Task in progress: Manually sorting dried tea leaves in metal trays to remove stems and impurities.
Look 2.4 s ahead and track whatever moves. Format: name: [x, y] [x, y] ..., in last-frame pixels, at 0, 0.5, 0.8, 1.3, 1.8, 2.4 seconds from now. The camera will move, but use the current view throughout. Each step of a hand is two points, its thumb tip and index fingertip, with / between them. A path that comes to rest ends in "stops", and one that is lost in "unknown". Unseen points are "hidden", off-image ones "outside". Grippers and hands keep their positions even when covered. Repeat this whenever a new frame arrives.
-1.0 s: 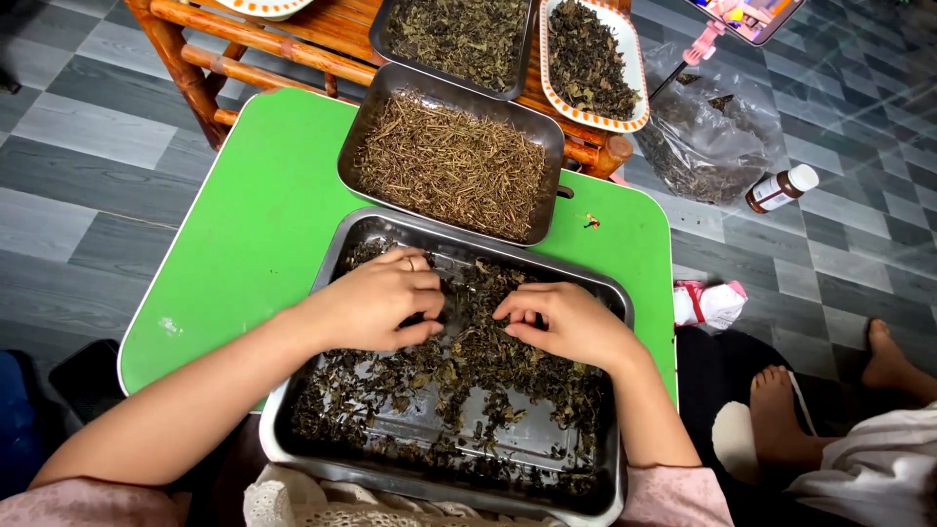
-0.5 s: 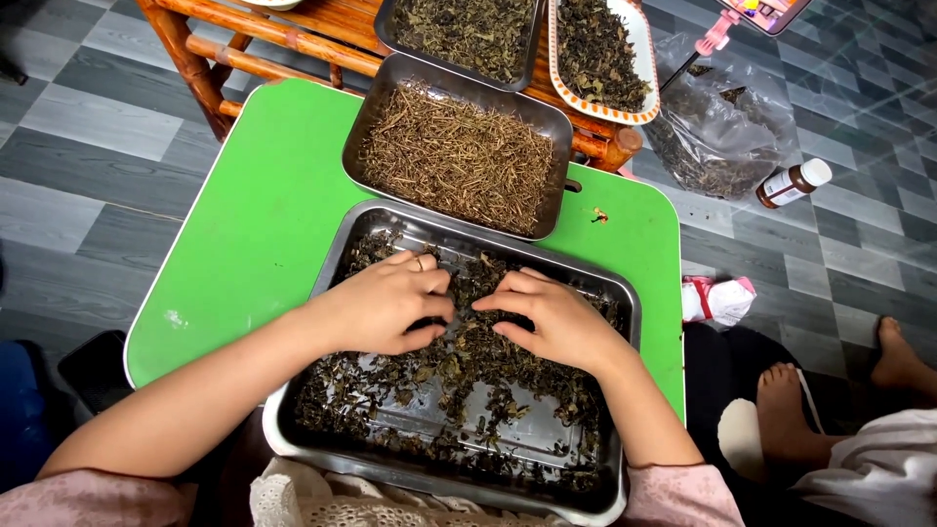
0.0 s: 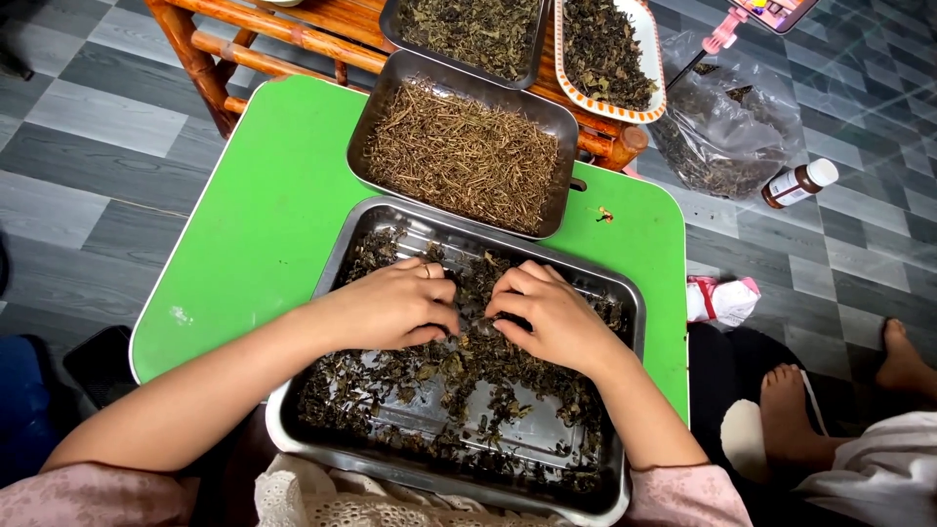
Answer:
left hand: [440, 338]/[450, 330] [444, 301]/[451, 292] [445, 306]/[449, 302] [442, 312]/[440, 305] [430, 306]/[435, 300] [448, 307]/[440, 303]
right hand: [497, 324]/[493, 319] [497, 310]/[494, 306] [485, 308]/[483, 302] [477, 308]/[481, 308] [472, 309]/[473, 304] [475, 310]/[476, 301]

